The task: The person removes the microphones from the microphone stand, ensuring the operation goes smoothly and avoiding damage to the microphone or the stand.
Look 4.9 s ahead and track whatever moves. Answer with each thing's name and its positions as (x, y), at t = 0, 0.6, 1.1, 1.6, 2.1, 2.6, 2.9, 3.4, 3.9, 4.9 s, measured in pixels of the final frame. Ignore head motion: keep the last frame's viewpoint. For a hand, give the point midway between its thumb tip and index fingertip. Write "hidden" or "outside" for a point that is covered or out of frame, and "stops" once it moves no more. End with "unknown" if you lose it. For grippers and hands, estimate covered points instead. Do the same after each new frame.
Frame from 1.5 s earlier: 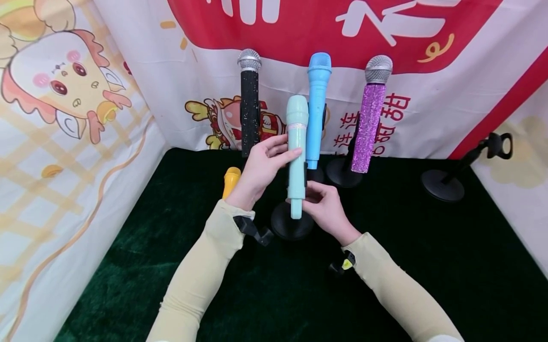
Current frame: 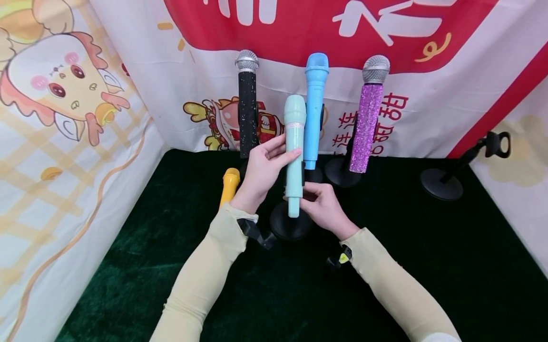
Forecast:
mint green microphone: (295, 155) (294, 150) (294, 142) (294, 142) (294, 142) (294, 142) (295, 142) (294, 142) (294, 139) (293, 132)
left hand: (291, 141) (291, 135) (291, 128) (290, 132) (289, 140) (290, 142) (290, 142) (290, 140) (290, 136) (289, 129)

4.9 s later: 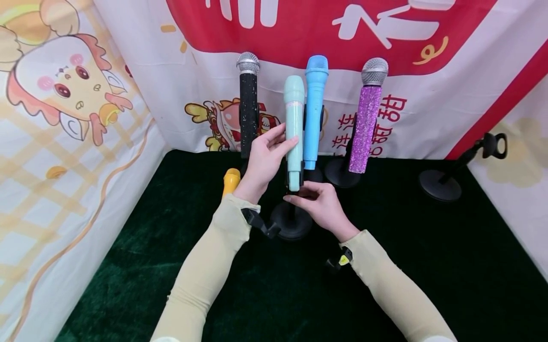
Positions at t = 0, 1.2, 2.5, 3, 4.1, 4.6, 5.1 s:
mint green microphone: (294, 133) (295, 130) (292, 127) (256, 98) (226, 121) (215, 137) (207, 150)
left hand: (289, 130) (291, 136) (287, 134) (257, 111) (227, 135) (216, 149) (208, 161)

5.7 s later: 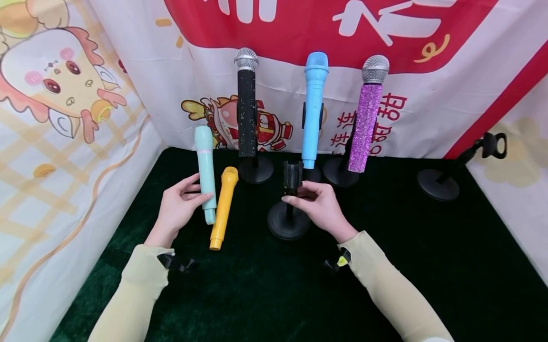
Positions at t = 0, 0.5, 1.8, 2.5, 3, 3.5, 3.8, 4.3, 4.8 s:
mint green microphone: (206, 174) (206, 194) (207, 204) stops
black round-base microphone stand: (289, 209) (289, 209) (289, 209) (291, 207) (308, 207) (341, 204) (365, 201) (392, 195) (410, 186)
left hand: (201, 182) (200, 199) (201, 206) (208, 188) (227, 189) (251, 199) (265, 203) (299, 203) (323, 192)
right hand: (284, 193) (283, 193) (284, 193) (286, 191) (305, 190) (341, 185) (367, 182) (396, 177) (414, 167)

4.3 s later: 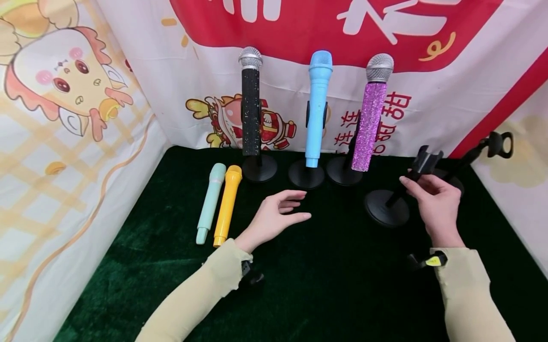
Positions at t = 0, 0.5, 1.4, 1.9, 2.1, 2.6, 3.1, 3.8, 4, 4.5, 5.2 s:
black round-base microphone stand: (396, 194) (414, 186) (412, 169) stops
purple glitter microphone: (371, 114) (371, 114) (371, 114) (371, 114) (370, 114) (374, 136) (376, 143) (346, 167) (332, 170) (315, 173) (310, 168)
black round-base microphone stand: (348, 161) (348, 161) (348, 161) (350, 160) (350, 160) (353, 166) (354, 177) (323, 203) (311, 209) (301, 208) (300, 207)
left hand: (302, 202) (327, 191) (346, 157) (349, 150) (348, 148) (354, 151) (357, 162) (330, 186) (317, 192) (302, 193) (294, 182)
right hand: (400, 177) (418, 167) (415, 148) (412, 147) (412, 147) (412, 149) (425, 152) (377, 169) (362, 179) (337, 191) (315, 199)

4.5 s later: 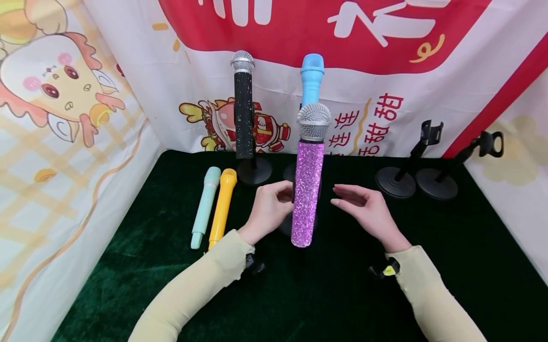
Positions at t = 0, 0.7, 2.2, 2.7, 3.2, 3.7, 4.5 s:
purple glitter microphone: (308, 176) (303, 171) (303, 171) (303, 170) (303, 169) (304, 164) (303, 152)
left hand: (297, 196) (288, 185) (298, 158) (299, 156) (301, 152) (301, 147) (300, 134)
right hand: (331, 193) (310, 202) (292, 198) stops

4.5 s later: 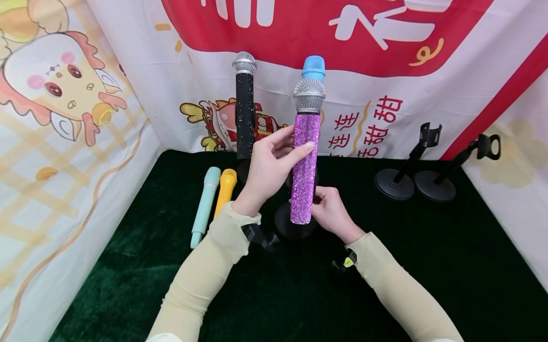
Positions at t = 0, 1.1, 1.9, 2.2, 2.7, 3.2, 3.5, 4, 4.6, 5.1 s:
purple glitter microphone: (305, 153) (306, 153) (306, 153) (305, 153) (304, 148) (304, 143) stops
left hand: (302, 135) (300, 146) (301, 146) (301, 143) (300, 138) (300, 130) (300, 130) (299, 143) stops

